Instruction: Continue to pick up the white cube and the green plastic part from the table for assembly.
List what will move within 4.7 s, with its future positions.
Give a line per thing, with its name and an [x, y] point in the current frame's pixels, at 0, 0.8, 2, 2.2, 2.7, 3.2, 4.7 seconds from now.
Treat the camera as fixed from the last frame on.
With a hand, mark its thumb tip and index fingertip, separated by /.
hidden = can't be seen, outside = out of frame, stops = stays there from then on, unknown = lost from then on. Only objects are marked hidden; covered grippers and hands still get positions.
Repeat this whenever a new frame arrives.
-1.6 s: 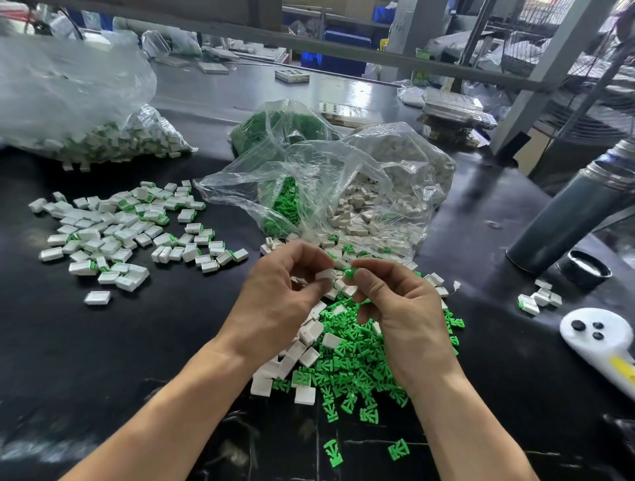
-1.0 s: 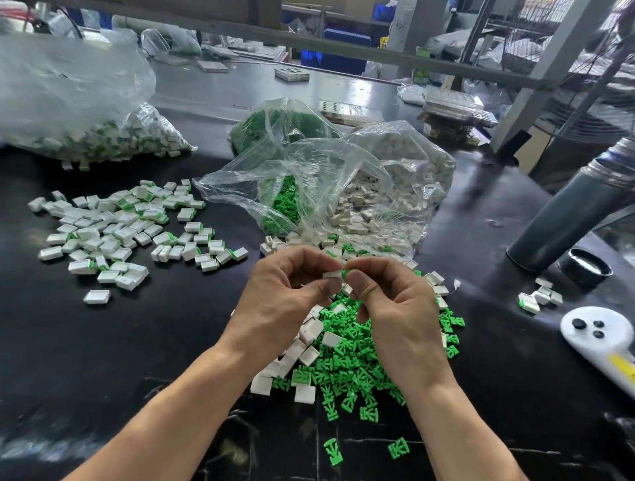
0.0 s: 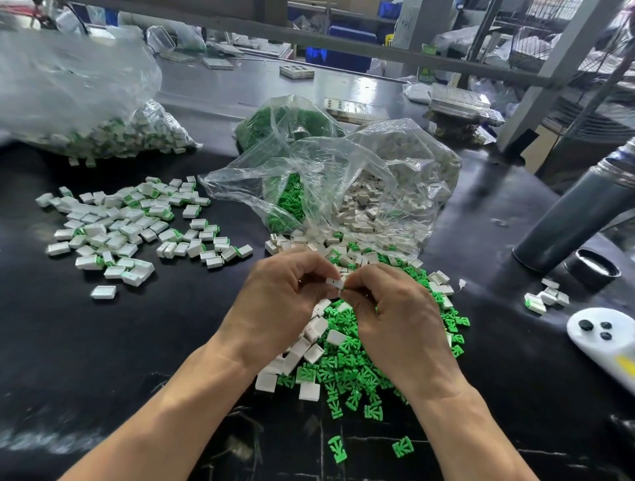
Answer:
white plastic cube: [334, 283] [328, 283] [333, 264] [335, 270] [336, 272] [334, 277] [364, 279]
green plastic clip: [343, 283] [336, 286] [351, 268] [349, 270] [346, 273] [343, 278] [371, 277]
left hand: [333, 290]/[340, 280] [326, 287]/[332, 282] [341, 273]/[338, 265] [343, 280]/[342, 270] [342, 279]/[340, 274] [336, 284]/[339, 278] [368, 285]/[369, 279]
right hand: [344, 296]/[345, 290] [341, 292]/[342, 289] [361, 268]/[356, 266] [359, 270]/[354, 268] [356, 273]/[350, 271] [352, 278]/[346, 282] [387, 259]/[338, 261]

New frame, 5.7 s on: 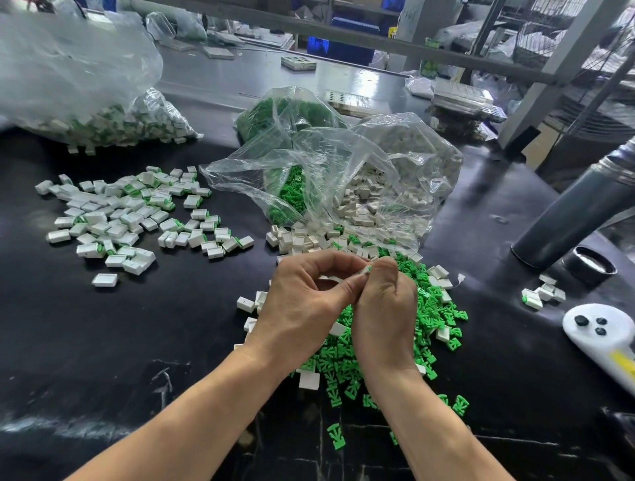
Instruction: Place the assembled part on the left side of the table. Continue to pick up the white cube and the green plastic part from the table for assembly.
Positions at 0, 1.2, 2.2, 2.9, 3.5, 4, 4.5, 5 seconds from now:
white plastic cube: [364, 271] [223, 237] stops
green plastic clip: [368, 269] hidden [236, 238] stops
white plastic cube: hidden hidden [274, 286] [323, 250] [338, 261] [341, 264] [336, 274] [336, 276]
green plastic clip: hidden hidden [332, 305] [354, 270] [348, 259] [349, 265] [341, 273] [342, 276]
left hand: [367, 277]/[371, 274] [242, 231]/[232, 214] [277, 281]/[277, 280] [317, 254]/[320, 246] [333, 266]/[336, 258] [339, 268]/[337, 260] [331, 278]/[338, 271] [327, 279]/[340, 273]
right hand: [385, 253]/[333, 263] [387, 246]/[369, 272] [335, 305]/[330, 291] [354, 271]/[358, 271] [350, 265]/[347, 255] [352, 265]/[350, 264] [342, 278]/[343, 277] [341, 281]/[339, 282]

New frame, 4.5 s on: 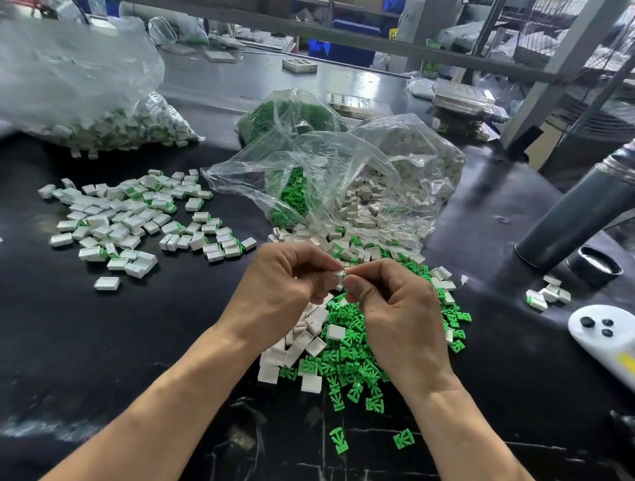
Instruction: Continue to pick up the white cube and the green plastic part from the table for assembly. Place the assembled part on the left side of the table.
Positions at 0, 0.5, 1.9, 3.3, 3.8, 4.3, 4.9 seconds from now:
white plastic cube: [338, 276] [338, 278] [370, 279] [339, 271] [265, 255] [242, 244] [241, 242]
green plastic clip: [343, 275] [344, 278] [374, 279] [349, 269] [269, 254] hidden hidden
left hand: [333, 281]/[340, 273] [329, 281]/[341, 275] [376, 285]/[374, 280] [351, 277]/[346, 265] [271, 252]/[267, 248] [248, 247]/[248, 229] [264, 252]/[293, 241]
right hand: [344, 280]/[345, 279] [343, 283]/[341, 284] [385, 259]/[337, 269] [354, 261]/[349, 275] [386, 244]/[371, 293] [394, 250]/[378, 271] [388, 254]/[373, 274]

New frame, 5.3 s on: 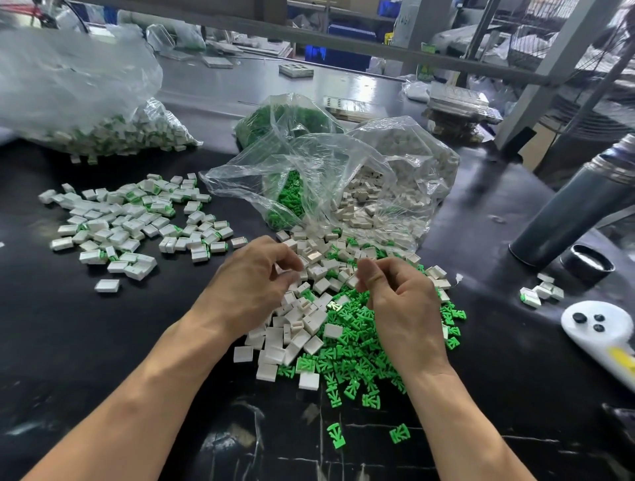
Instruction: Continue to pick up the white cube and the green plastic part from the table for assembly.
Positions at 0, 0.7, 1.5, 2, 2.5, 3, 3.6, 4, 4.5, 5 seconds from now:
white plastic cube: hidden [300, 285] [299, 265] [312, 253] [314, 252] [314, 254] [314, 254] [324, 260] [325, 266] [322, 267]
green plastic clip: [309, 296] hidden hidden hidden [310, 300] [310, 295] [328, 272] [344, 262] [338, 264] [333, 264]
left hand: [300, 273]/[305, 270] [303, 282]/[313, 277] [304, 273]/[300, 261] [311, 248]/[311, 246] [314, 246]/[312, 249] [312, 243]/[310, 248] [316, 249]/[314, 250] [325, 267]/[329, 252] [328, 276]/[328, 260] [327, 276]/[329, 262]
right hand: [364, 257]/[359, 278] [305, 284]/[313, 286] [307, 293]/[311, 289] [309, 288]/[305, 284] [310, 290]/[308, 287] [305, 295]/[304, 281] [329, 274]/[327, 270] [352, 261]/[349, 257] [346, 263]/[346, 261] [337, 269]/[338, 265]

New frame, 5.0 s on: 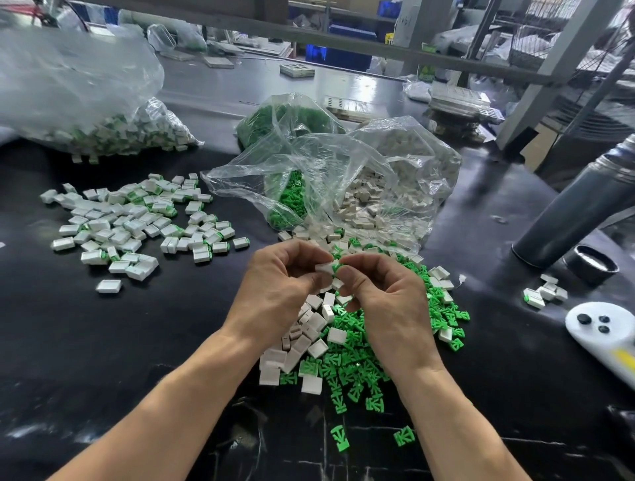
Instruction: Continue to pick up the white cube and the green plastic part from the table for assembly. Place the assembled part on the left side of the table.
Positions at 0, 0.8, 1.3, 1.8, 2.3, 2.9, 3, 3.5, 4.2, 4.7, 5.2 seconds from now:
white plastic cube: [324, 268] [329, 265] [334, 268] [340, 260] [358, 276] [368, 276] [369, 275] [366, 277] [240, 254] hidden hidden
green plastic clip: [336, 265] [340, 264] [343, 266] [348, 263] [365, 278] hidden hidden hidden hidden hidden hidden
left hand: [330, 277]/[332, 262] [335, 272]/[332, 267] [334, 275]/[336, 272] [346, 270]/[339, 263] [362, 281]/[359, 273] [370, 282]/[368, 279] [370, 282]/[370, 279] [367, 285]/[368, 281] [244, 252]/[241, 252] [274, 251]/[268, 238] [290, 265]/[289, 258]
right hand: [340, 269]/[341, 265] [343, 267]/[345, 263] [343, 272]/[340, 272] [372, 243]/[332, 273] [369, 243]/[326, 274] [381, 256]/[332, 262] [382, 257]/[333, 254] [383, 258]/[335, 263] [374, 251]/[362, 293] [375, 251]/[364, 293] [369, 253]/[359, 291]

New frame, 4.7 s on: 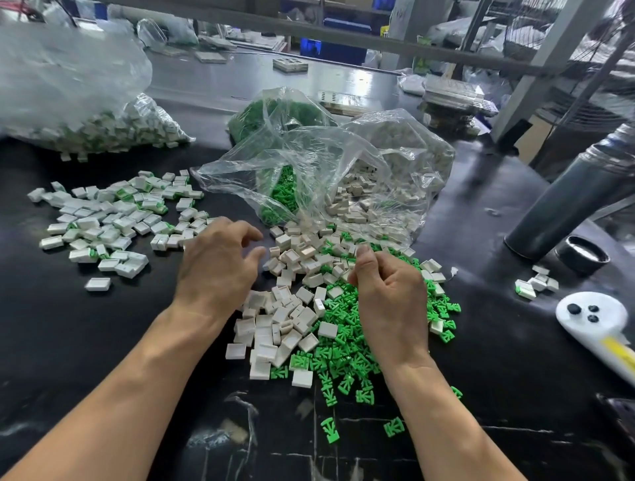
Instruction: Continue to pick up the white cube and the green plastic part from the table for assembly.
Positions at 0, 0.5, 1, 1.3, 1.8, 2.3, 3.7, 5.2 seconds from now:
white plastic cube: hidden [279, 263] [283, 242] [291, 250] [308, 253] [311, 257] [328, 269] [332, 264]
green plastic clip: hidden hidden [327, 304] [323, 313] [324, 316] [322, 320] [334, 266] [338, 263]
left hand: [265, 246]/[258, 234] [281, 260]/[280, 253] [282, 242]/[280, 234] [298, 258]/[301, 242] [310, 260]/[317, 240] [315, 262]/[319, 250] [332, 273]/[331, 266] [335, 271]/[335, 271]
right hand: [364, 245]/[355, 286] [359, 247]/[349, 285] [326, 301]/[332, 299] [322, 309]/[320, 303] [326, 307]/[324, 304] [319, 318]/[318, 312] [334, 266]/[340, 263] [344, 263]/[343, 268]

